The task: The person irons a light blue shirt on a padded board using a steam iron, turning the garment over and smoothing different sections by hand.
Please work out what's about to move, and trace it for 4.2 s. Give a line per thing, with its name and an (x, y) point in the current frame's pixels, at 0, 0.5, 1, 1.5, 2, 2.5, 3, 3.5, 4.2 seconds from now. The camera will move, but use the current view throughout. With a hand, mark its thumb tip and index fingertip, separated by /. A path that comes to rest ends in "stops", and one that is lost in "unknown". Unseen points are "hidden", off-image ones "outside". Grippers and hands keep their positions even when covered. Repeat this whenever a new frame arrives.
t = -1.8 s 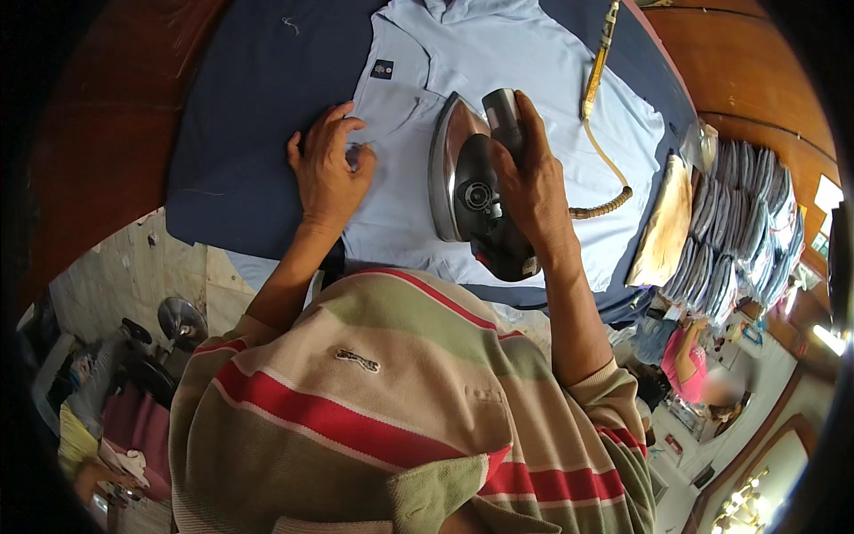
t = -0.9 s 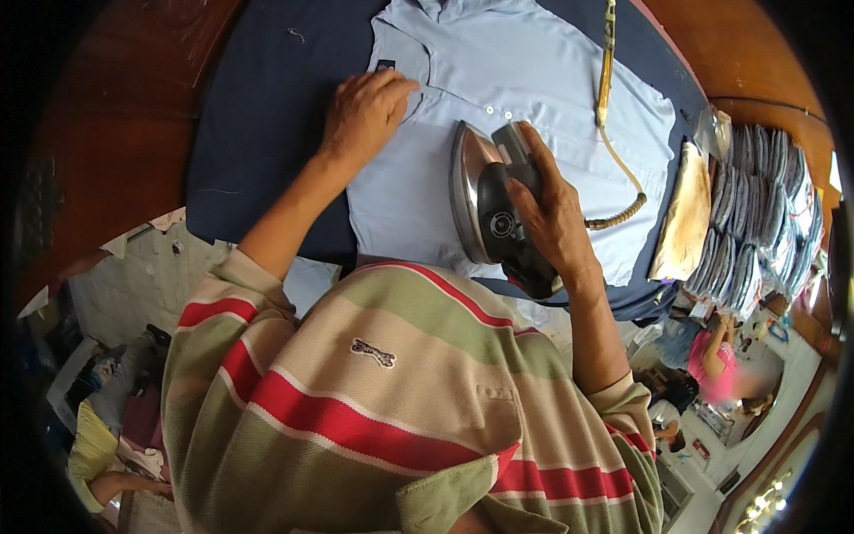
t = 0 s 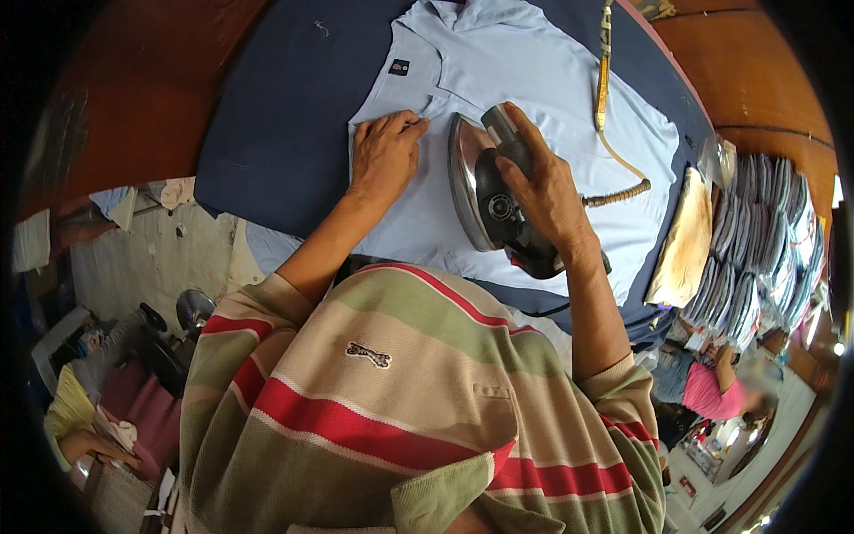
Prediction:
black and steel steam iron: (502, 192) (497, 166) (481, 190) (480, 197) (488, 207) (494, 210) (496, 213) (507, 201) (497, 170)
left hand: (408, 142)/(424, 124) (393, 138)/(405, 124) (390, 137)/(395, 114) (402, 114)/(408, 97) (427, 119)/(435, 110) (431, 117)/(433, 108) (430, 119)/(434, 108) (436, 114)/(436, 104) (347, 110)/(343, 97)
right hand: (507, 161)/(516, 106) (491, 146)/(470, 90) (480, 173)/(474, 109) (492, 171)/(503, 114) (494, 186)/(511, 131) (501, 187)/(517, 133) (502, 188)/(527, 146) (511, 151)/(532, 145) (481, 131)/(499, 131)

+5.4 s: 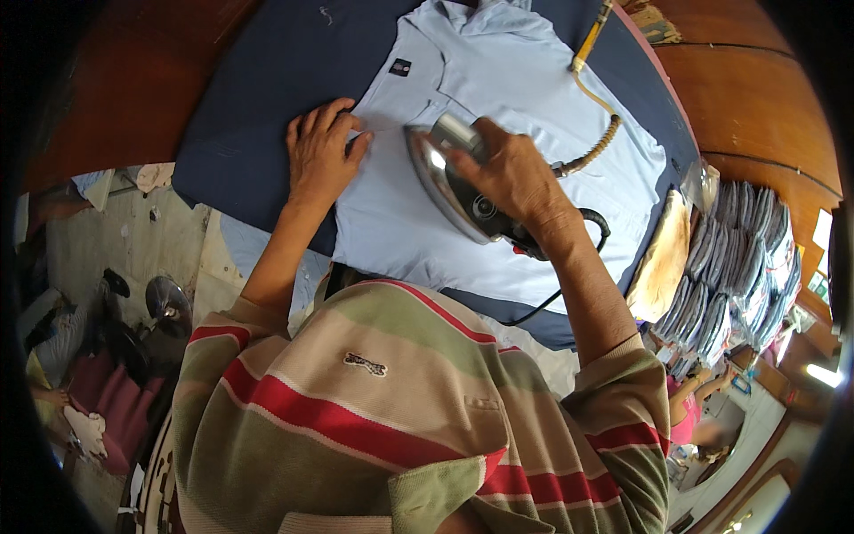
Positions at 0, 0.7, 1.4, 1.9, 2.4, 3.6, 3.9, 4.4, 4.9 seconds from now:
black and steel steam iron: (474, 187) (639, 248) (673, 247) (672, 253) (679, 250) stops
light blue buttoned shirt: (536, 136) (536, 136) (536, 136) (536, 136) (536, 136) (647, 198) (707, 288) (625, 380) (563, 427)
left hand: (365, 136)/(353, 127) (307, 179)/(290, 169) (365, 116)/(352, 96) (378, 89)/(365, 70) (407, 202)/(395, 169) (496, 42)/(537, 27) (758, 73)/(754, 53) (738, 358)/(753, 363) (655, 421)/(659, 422)
right hand: (456, 152)/(478, 145) (655, 228)/(661, 214) (686, 225)/(698, 222) (690, 233)/(697, 230) (658, 221)/(670, 208) (751, 235)/(751, 228) (725, 392)/(734, 391) (617, 498)/(630, 499) (545, 525)/(553, 526)

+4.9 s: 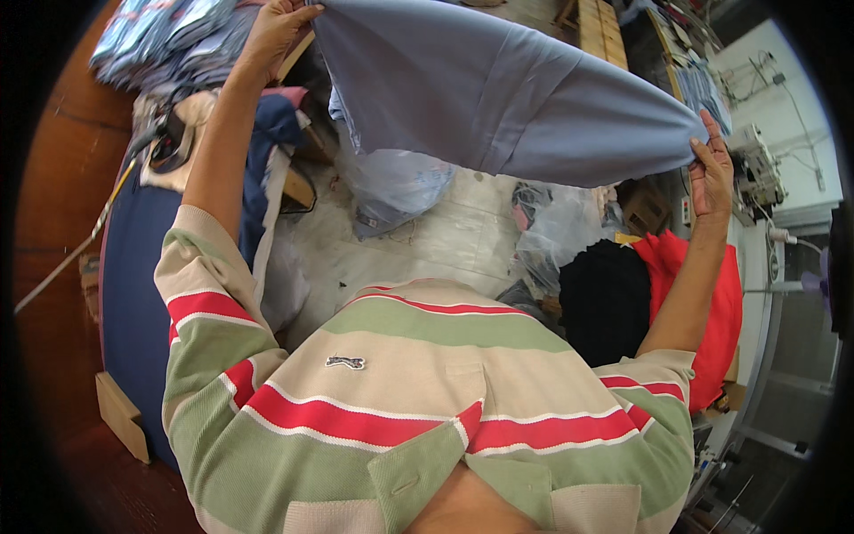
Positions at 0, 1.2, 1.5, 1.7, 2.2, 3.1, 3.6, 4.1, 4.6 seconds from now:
light blue buttoned shirt: (500, 100) (627, 154) (653, 138) (604, 135) (604, 135) hidden hidden hidden hidden
left hand: (320, 6)/outside (628, 17)/(626, 17) (619, 9)/(619, 11) (594, 45)/(588, 38) (473, 168)/(470, 169) (464, 343)/(463, 335) (389, 425)/(390, 417) (365, 432)/(367, 426) (356, 445)/(359, 443)
right hand: (691, 137)/(698, 111) (719, 192)/(719, 188) (670, 146)/(675, 137) (586, 129)/(598, 119) (554, 225)/(564, 226) (389, 464)/(399, 456) (381, 401)/(376, 399) (371, 397)/(354, 400) (337, 412)/(333, 418)

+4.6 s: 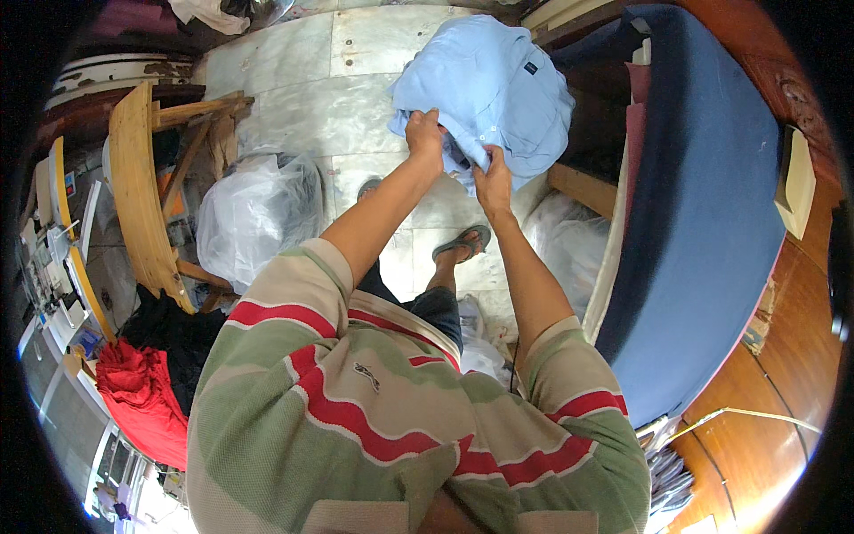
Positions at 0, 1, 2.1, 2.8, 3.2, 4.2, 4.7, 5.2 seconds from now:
light blue buttoned shirt: (486, 96) (528, 102) (734, 322) (665, 279) (655, 278) (688, 234) stops
bundle of light blue garments: hidden hidden (533, 205) (533, 205) (533, 205) (454, 98) (534, 74) (486, 81)
left hand: (437, 109)/(432, 114) outside/(485, 1) unknown
right hand: (476, 163)/(483, 146) (629, 177)/(627, 168) (770, 477)/(790, 442) (660, 371)/(674, 370) (646, 366)/(655, 364) (497, 131)/(519, 114) (582, 93)/(586, 90) (524, 67)/(541, 60)

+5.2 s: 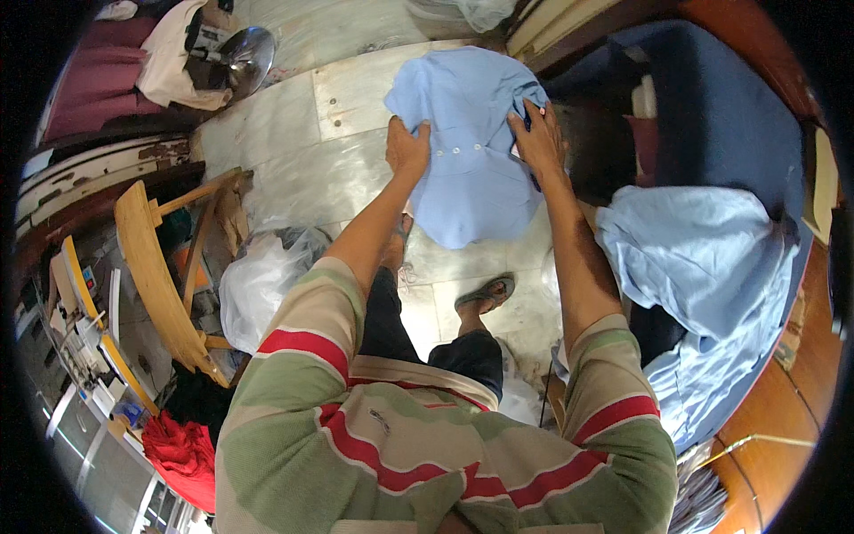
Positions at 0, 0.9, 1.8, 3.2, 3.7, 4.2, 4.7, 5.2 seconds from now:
light blue buttoned shirt: (707, 287) (689, 323) (723, 424) hidden hidden (733, 466) (674, 326) (704, 328)
bundle of light blue garments: (470, 144) (492, 201) stops
left hand: (427, 124)/(398, 114) (672, 335)/(709, 333) unknown
right hand: (509, 118)/(528, 102) (682, 413)/(707, 408) (722, 485)/(726, 480) unknown

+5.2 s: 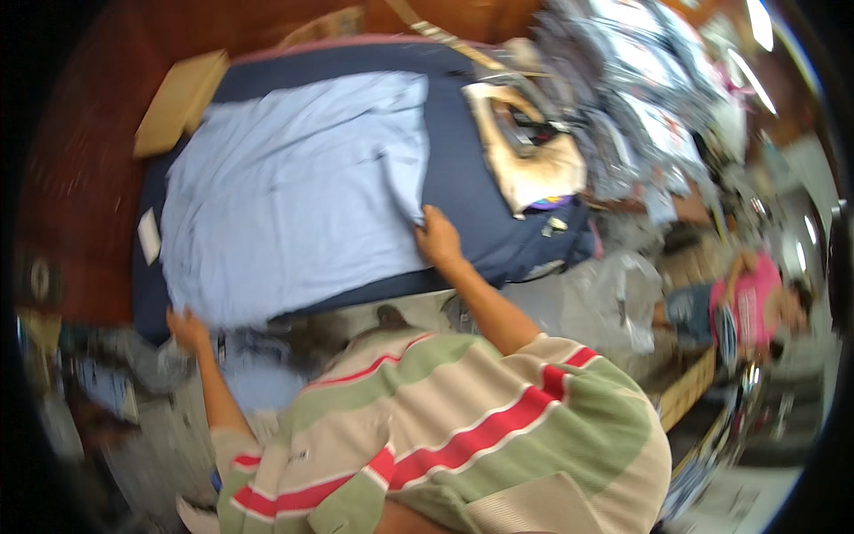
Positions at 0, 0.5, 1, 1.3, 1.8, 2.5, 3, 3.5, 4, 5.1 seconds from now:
light blue buttoned shirt: (300, 194) (317, 198) (334, 211) (340, 206) (311, 225) (311, 209) (316, 217) (315, 222) (327, 222) (328, 230)
left hand: (184, 306)/(170, 311) (175, 294)/(165, 281) (158, 313)/(156, 304) (174, 322)/(162, 315) (167, 317)/(163, 321) (214, 134)/(214, 126) (214, 156)/(207, 160) (194, 118)/(190, 100) (259, 127)/(258, 122) (215, 218)/(209, 203)
right hand: (423, 224)/(432, 209) (459, 230)/(450, 222) (479, 255)/(473, 246) (486, 248)/(487, 240) (429, 192)/(434, 177) (418, 139)/(427, 129) (420, 141)/(427, 130) (422, 132)/(432, 122) (432, 84)/(439, 83) (432, 136)/(436, 120)

